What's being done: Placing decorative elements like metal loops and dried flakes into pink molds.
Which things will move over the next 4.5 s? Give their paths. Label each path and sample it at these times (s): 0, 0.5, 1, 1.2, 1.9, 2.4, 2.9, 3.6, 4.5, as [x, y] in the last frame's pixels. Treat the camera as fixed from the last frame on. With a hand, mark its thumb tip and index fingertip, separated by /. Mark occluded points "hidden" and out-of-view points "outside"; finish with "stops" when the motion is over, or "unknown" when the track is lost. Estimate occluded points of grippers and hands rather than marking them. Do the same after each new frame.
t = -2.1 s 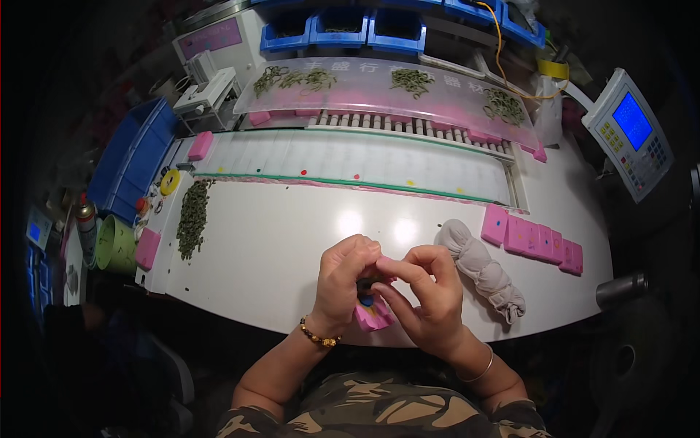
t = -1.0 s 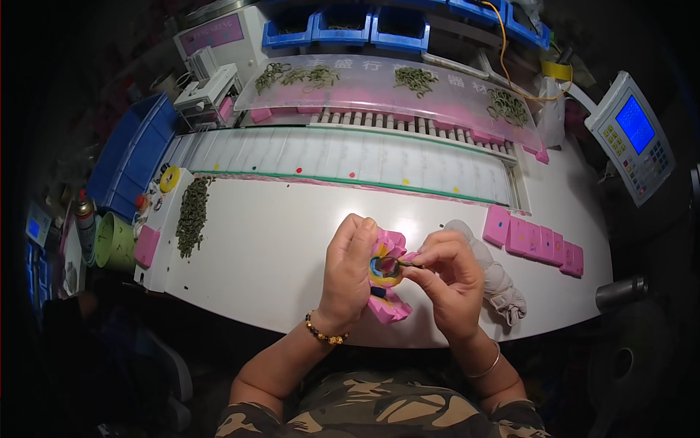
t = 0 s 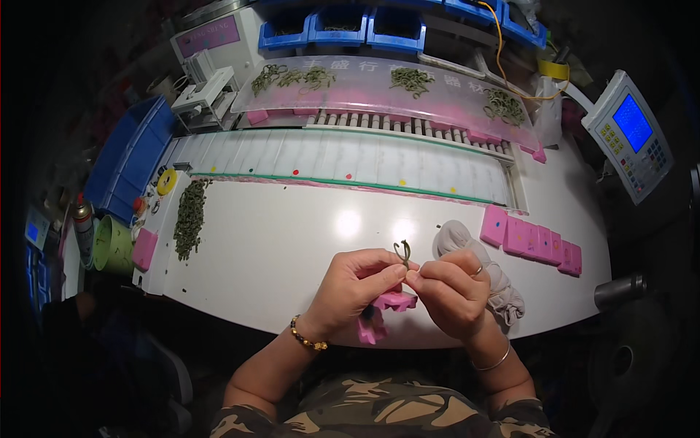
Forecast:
pink rubber mold: [382, 310] [386, 305] [380, 293] [378, 290] [331, 104] [412, 240] [397, 250] [395, 250] [376, 239]
green wax ring: [402, 254] [403, 272] [394, 262] [395, 260] hidden hidden hidden hidden hidden
knotted gray cloth pouch: [489, 273] [489, 273] [489, 273] [489, 273] [489, 273] [489, 273] [489, 273] [421, 255] [415, 279]
left hand: [399, 266]/[413, 266] [393, 284]/[395, 279] [389, 278]/[388, 272] [384, 271]/[385, 265] [340, 58]/[343, 78] [401, 207]/[424, 227] [385, 203]/[412, 224] [385, 205]/[408, 237] [353, 229]/[373, 198]
right hand: [417, 283]/[413, 274] [406, 293]/[415, 287] [402, 270]/[400, 260] [403, 266]/[401, 262] [416, 268]/[415, 250] [412, 273]/[403, 252] [408, 308]/[417, 263] [439, 288]/[411, 269] [425, 303]/[390, 287]

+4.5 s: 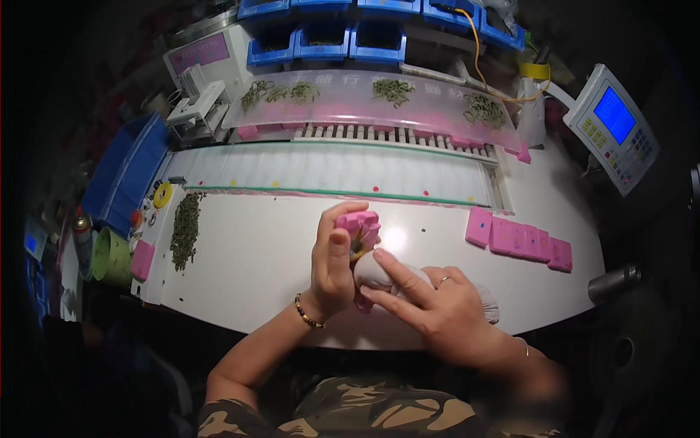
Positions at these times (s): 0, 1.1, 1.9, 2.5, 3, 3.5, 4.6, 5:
pink rubber mold: [360, 243] [350, 255] [393, 254] [414, 261] [411, 259] [402, 298] [208, 146] [208, 146]
knotted gray cloth pouch: [399, 280] [442, 258] [461, 271] stops
left hand: [336, 234]/[356, 205] [316, 209]/[345, 221] [382, 252]/[386, 230] [391, 267]/[408, 250] [398, 282]/[404, 253] [389, 334]/[408, 295] [261, 142]/[257, 126] [261, 123]/[256, 115]
right hand: [411, 304]/[375, 289] [453, 286]/[430, 257] [418, 284]/[429, 258] [418, 286]/[424, 283] [413, 284]/[438, 262] [428, 323]/[443, 265] [442, 309]/[440, 302] [443, 311]/[442, 303]

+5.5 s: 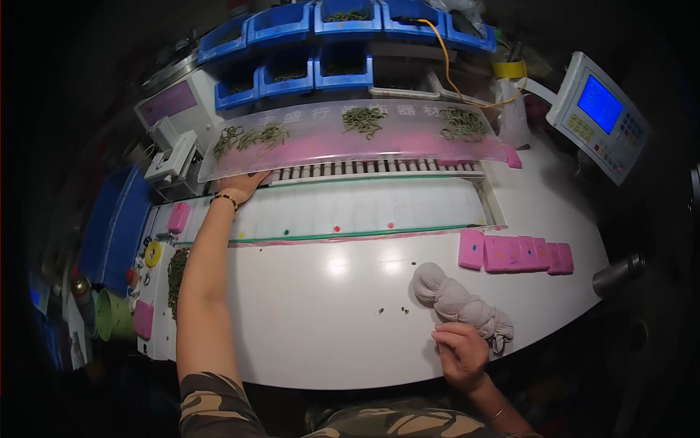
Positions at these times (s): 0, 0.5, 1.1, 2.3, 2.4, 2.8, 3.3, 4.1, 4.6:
knotted gray cloth pouch: [459, 303] [459, 303] [459, 303] [581, 282] [584, 273] [568, 259] [490, 293] [487, 277] [487, 277]
pink rubber mold with blue oval: [471, 249] [471, 249] [471, 249] [471, 249] [459, 253] [401, 270] [312, 291] [235, 286] [235, 286]
pink rubber mold with yellow mark: [494, 253] [494, 253] [494, 253] [494, 253] [494, 253] [499, 257] [430, 271] [258, 288] [258, 288]
pink rubber mold with scribble: [511, 253] [511, 253] [511, 253] [511, 253] [511, 253] [517, 254] [378, 300] [282, 286] [282, 286]
pink rubber mold with blue dot: [527, 252] [527, 252] [527, 252] [527, 252] [527, 252] [527, 251] [405, 295] [307, 284] [307, 284]
pink rubber mold with yellow circle: [540, 253] [540, 253] [540, 253] [540, 253] [540, 253] [539, 248] [429, 291] [330, 284] [330, 284]
pink rubber mold with red oval: [553, 257] [553, 257] [553, 257] [553, 257] [553, 257] [550, 250] [457, 293] [357, 293] [357, 293]
pink rubber mold with orange mark: [565, 258] [565, 258] [565, 258] [565, 258] [565, 258] [557, 249] [471, 290] [393, 287] [389, 308]
left hand: [267, 170]/[245, 148] [312, 171]/[301, 152] [409, 177]/[400, 163] [493, 225]/[494, 199] [495, 251]/[497, 221] [499, 279]/[500, 240] [364, 336]/[374, 291] [372, 322]/[367, 276] [379, 326]/[373, 286]
right hand: [442, 339]/[439, 336] [434, 348]/[427, 343] [482, 328]/[491, 314] [574, 273]/[578, 263] [581, 259]/[582, 252] [559, 245]/[556, 237] [477, 294]/[484, 272] [433, 290]/[440, 240] [411, 322]/[402, 312]

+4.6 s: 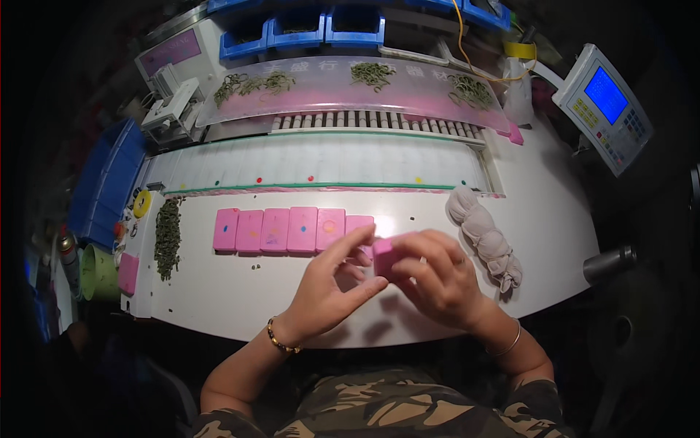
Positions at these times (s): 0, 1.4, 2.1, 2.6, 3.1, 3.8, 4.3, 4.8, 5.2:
pink rubber mold with orange mark: [387, 257] [361, 281] [375, 280] [361, 269] [355, 257] [377, 285] [366, 167] [358, 98] [366, 151]
green wax piece: hidden [357, 267] [354, 260] [352, 254] [390, 276] [385, 253] [402, 232] [379, 78] hidden
left hand: [374, 278]/[370, 235] [348, 261]/[358, 254] [377, 286]/[378, 267] [345, 220]/[363, 235] [323, 203]/[353, 226] [384, 258]/[380, 254] [388, 246]/[393, 237] [377, 82]/[373, 77] [377, 97]/[381, 100]
right hand: [407, 276]/[400, 262] [400, 309]/[393, 297] [405, 303]/[415, 301] [381, 300]/[385, 278] [395, 284]/[407, 272] [406, 255]/[406, 238] [406, 232]/[409, 235] [423, 237]/[421, 238] [414, 247]/[422, 213]

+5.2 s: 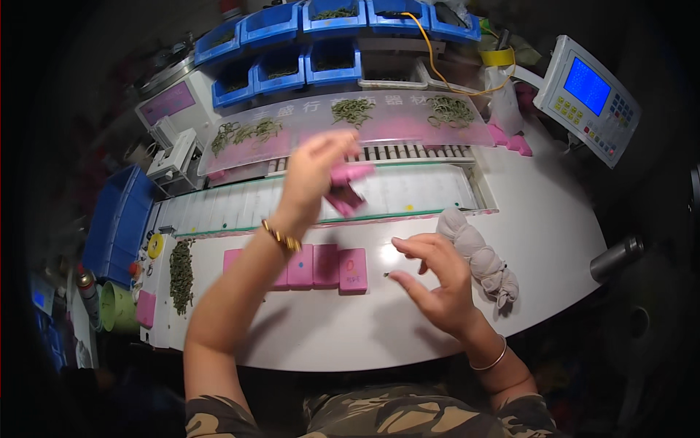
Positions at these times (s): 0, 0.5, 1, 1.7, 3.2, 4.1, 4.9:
knotted gray cloth pouch: [478, 256] [478, 256] [465, 245] [418, 251] [461, 271] stops
pink rubber mold with red oval: [352, 269] [352, 269] [352, 269] [352, 269] [352, 269] [361, 265] [350, 291]
pink rubber mold with orange mark: [346, 188] [362, 265] [354, 282] [348, 288] [353, 276] [180, 216] [180, 216]
left hand: [347, 137]/[355, 137] [343, 223]/[389, 241] [338, 227]/[382, 249] [320, 237]/[362, 251] [355, 286]/[322, 268] [306, 226]/[300, 212] [362, 320]/[368, 256]
right hand: [396, 276]/[398, 244] [373, 311]/[355, 294] [465, 255]/[457, 215] [418, 271]/[403, 229] [377, 270]/[384, 253] [365, 287]/[358, 229] [366, 312]/[359, 270]

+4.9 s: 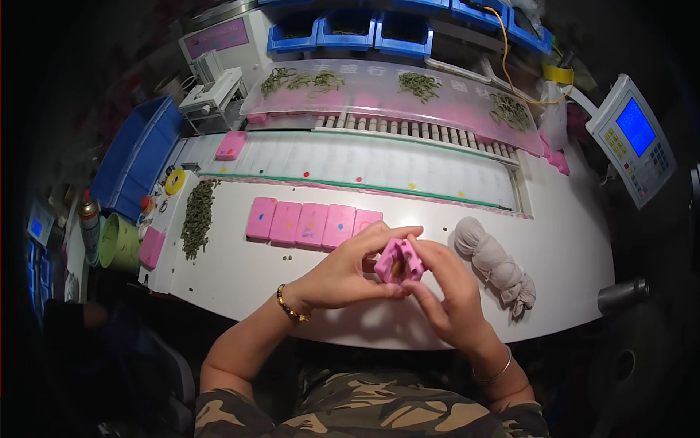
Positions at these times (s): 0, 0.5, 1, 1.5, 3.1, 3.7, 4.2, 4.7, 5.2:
knotted gray cloth pouch: [495, 264] [495, 264] [495, 264] [495, 264] [484, 252] [455, 252] [481, 254] [504, 284] [504, 284]
pink rubber mold with red oval: [398, 263] [425, 251] [390, 276] [391, 260] [323, 114] [395, 243] [366, 192] [404, 249] [431, 251]
green wax ring: hidden hidden [393, 256] [410, 261] hidden hidden hidden hidden hidden
left hand: [402, 295]/[422, 231] [436, 296]/[416, 246] [392, 227]/[393, 242] [391, 204]/[387, 234] [326, 72]/[327, 85] [400, 197]/[409, 204] [356, 151]/[361, 168] [412, 242]/[405, 231] [140, 170]/[131, 159]
right hand: [408, 287]/[415, 242] [438, 250]/[434, 215] [402, 274]/[414, 248] [415, 267]/[431, 258] [479, 263]/[482, 224] [444, 272]/[421, 251] [476, 260]/[462, 231] [416, 251]/[419, 233] [443, 254]/[449, 239]

